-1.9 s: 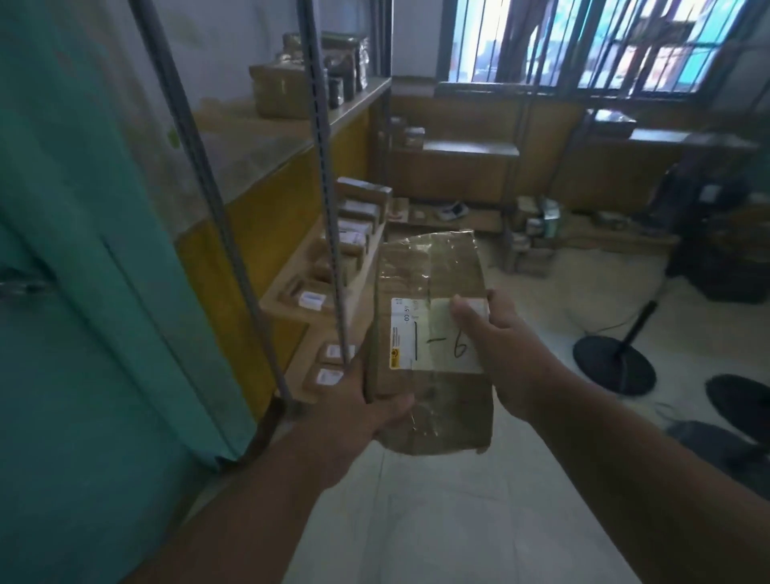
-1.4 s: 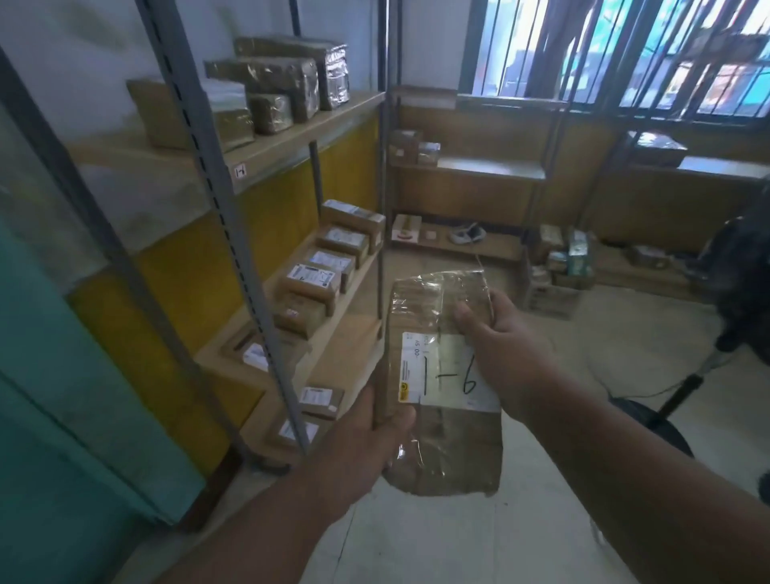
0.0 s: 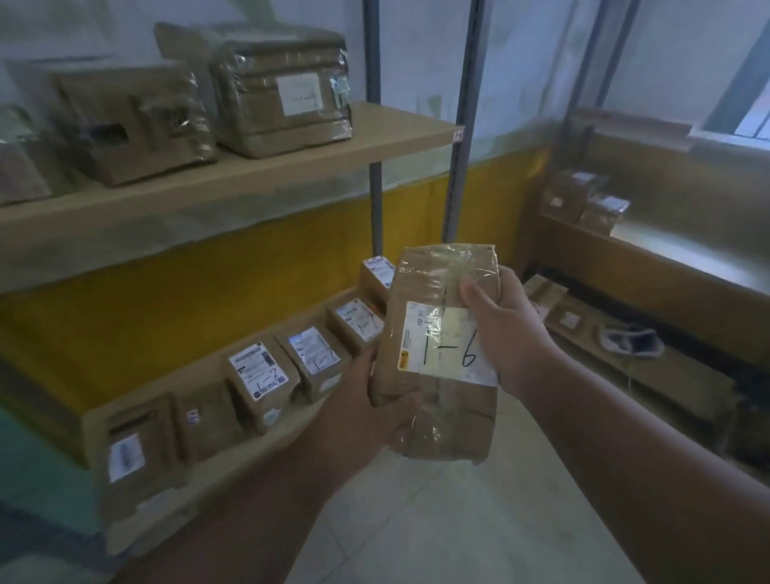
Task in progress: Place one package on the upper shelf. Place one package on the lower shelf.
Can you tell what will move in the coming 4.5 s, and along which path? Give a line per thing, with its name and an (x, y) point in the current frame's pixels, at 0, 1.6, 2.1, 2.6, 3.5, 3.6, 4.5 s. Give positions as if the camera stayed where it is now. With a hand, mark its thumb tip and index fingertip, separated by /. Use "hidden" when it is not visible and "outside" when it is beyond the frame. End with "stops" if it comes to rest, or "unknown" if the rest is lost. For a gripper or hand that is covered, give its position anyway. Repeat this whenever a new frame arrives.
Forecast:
small taped brown parcel labeled 1-6: (439, 349) (403, 60) (392, 73) (413, 77) hidden hidden hidden
left hand: (415, 399)/(405, 350) (416, 95)/(384, 44) (403, 95)/(381, 64) (399, 91)/(385, 81) unknown
right hand: (464, 274)/(465, 268) (382, 28)/(380, 42) (369, 51)/(379, 47) (393, 2)/outside unknown

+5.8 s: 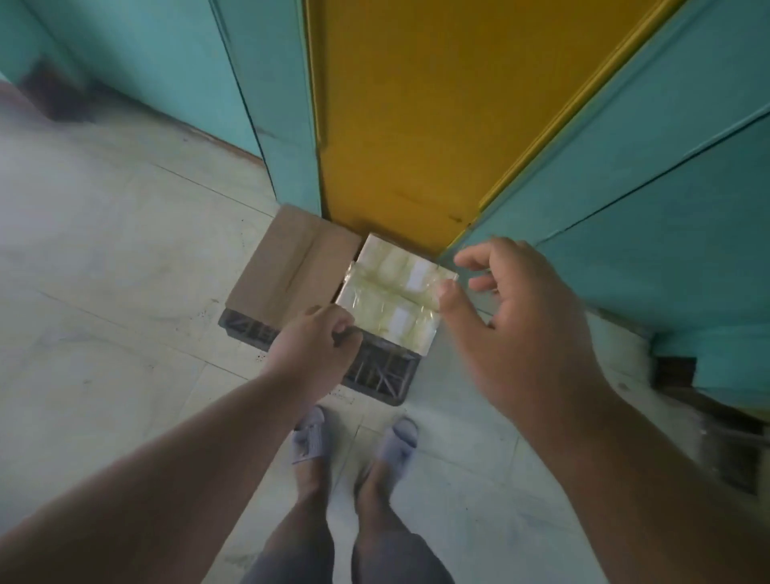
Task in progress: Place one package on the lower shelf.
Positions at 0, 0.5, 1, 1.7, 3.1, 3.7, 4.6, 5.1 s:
white and purple box with yellow tape: (395, 295) (395, 294) (404, 297) (462, 328) hidden hidden hidden outside
left hand: (354, 327)/(352, 318) (344, 317)/(336, 305) (347, 333)/(344, 327) (255, 426)/(271, 390) unknown
right hand: (443, 283)/(454, 264) (423, 307)/(435, 292) (439, 301)/(455, 278) (570, 552)/(721, 426) unknown

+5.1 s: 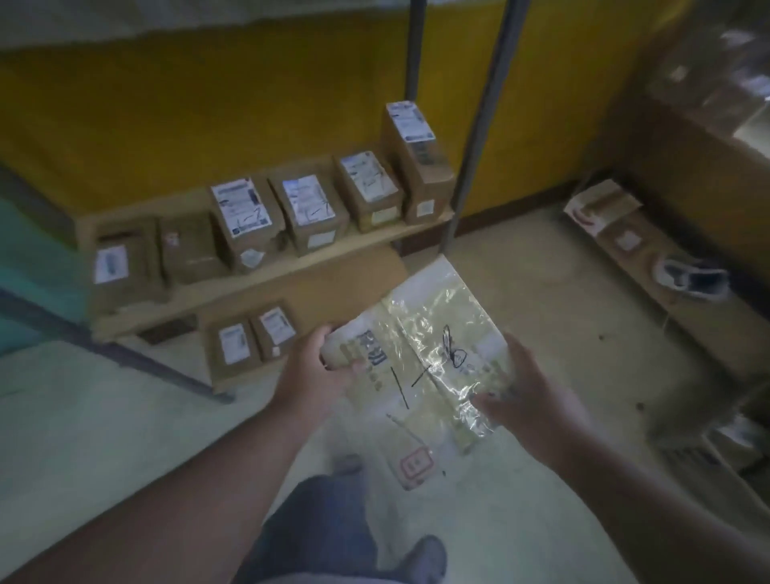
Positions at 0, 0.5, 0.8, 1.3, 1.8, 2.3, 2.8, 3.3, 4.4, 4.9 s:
white and purple box with yellow tape: (417, 371) (386, 333) (366, 335) (347, 299) (330, 290) (328, 293) (328, 293) hidden hidden hidden
left hand: (368, 362)/(351, 334) (356, 343)/(336, 316) (342, 350)/(323, 328) (328, 307)/(309, 290) (308, 293)/(298, 280) (326, 341)/(314, 329) (221, 530)/(190, 521) outside unknown
right hand: (475, 395)/(495, 335) (419, 342)/(433, 311) (392, 341)/(400, 313) (368, 315)/(371, 290) (345, 301)/(352, 282) (338, 320)/(342, 299) (155, 463)/(150, 411) outside unknown

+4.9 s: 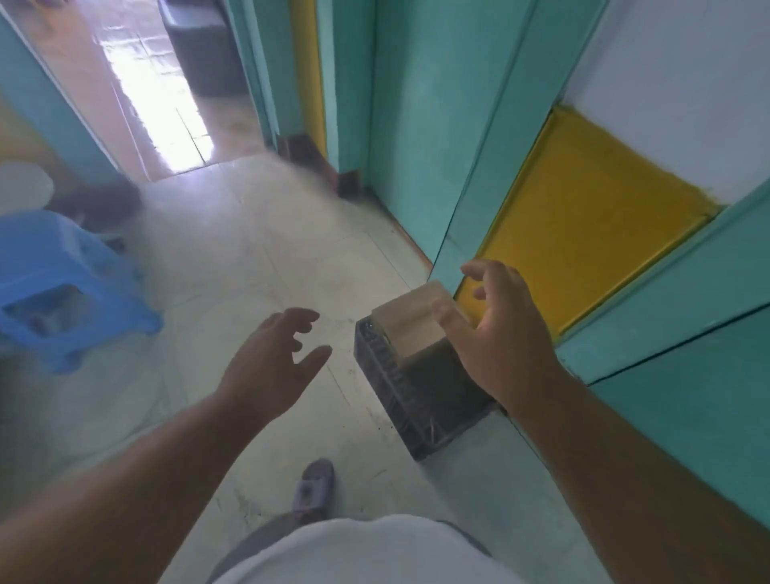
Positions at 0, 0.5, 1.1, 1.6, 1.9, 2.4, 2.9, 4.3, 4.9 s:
flat brown cardboard box: (413, 321) (413, 321) (413, 321) (420, 322) (417, 319) (428, 249) (431, 203) (532, 421) (547, 411)
left hand: (327, 350)/(316, 316) (399, 269)/(403, 254) (381, 305)/(387, 295) (383, 319)/(383, 310) (376, 317)/(380, 307) (372, 241)/(382, 227) (373, 166)/(392, 155) (442, 339)/(497, 307) (507, 303)/(520, 306)
right hand: (432, 302)/(459, 267) (480, 228)/(504, 220) (437, 287)/(455, 288) (438, 325)/(464, 311) (435, 322)/(462, 306) (455, 252)/(505, 226) (468, 202)/(514, 219) (538, 509)/(617, 546) (557, 519)/(578, 529)

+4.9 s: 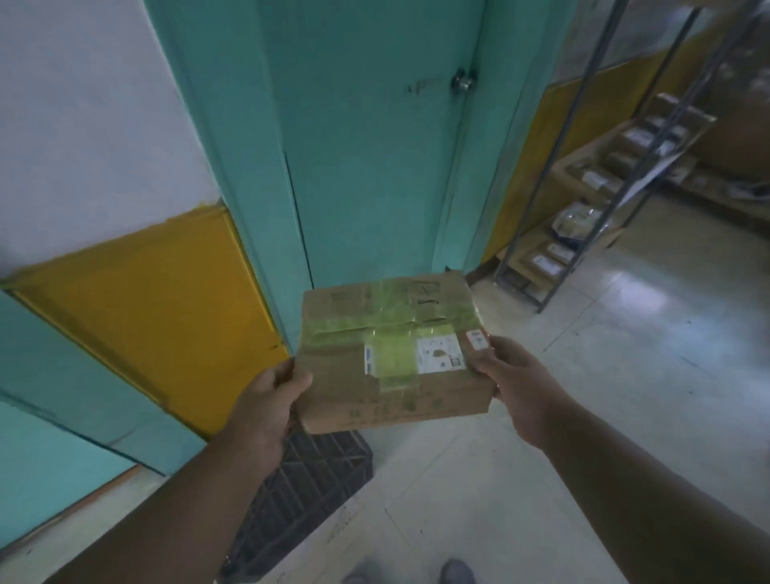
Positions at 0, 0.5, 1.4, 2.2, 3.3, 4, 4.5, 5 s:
flat brown cardboard box: (395, 352) (560, 310) outside outside outside outside (739, 184) (664, 216)
left hand: (310, 371)/(308, 360) (474, 350)/(472, 323) (709, 235)/(708, 223) outside/(767, 168) outside outside (746, 207)/(731, 210) (662, 240)/(652, 242)
right hand: (470, 355)/(468, 345) (630, 349)/(636, 337) outside outside outside outside (733, 177)/(720, 168) (661, 205)/(656, 194)

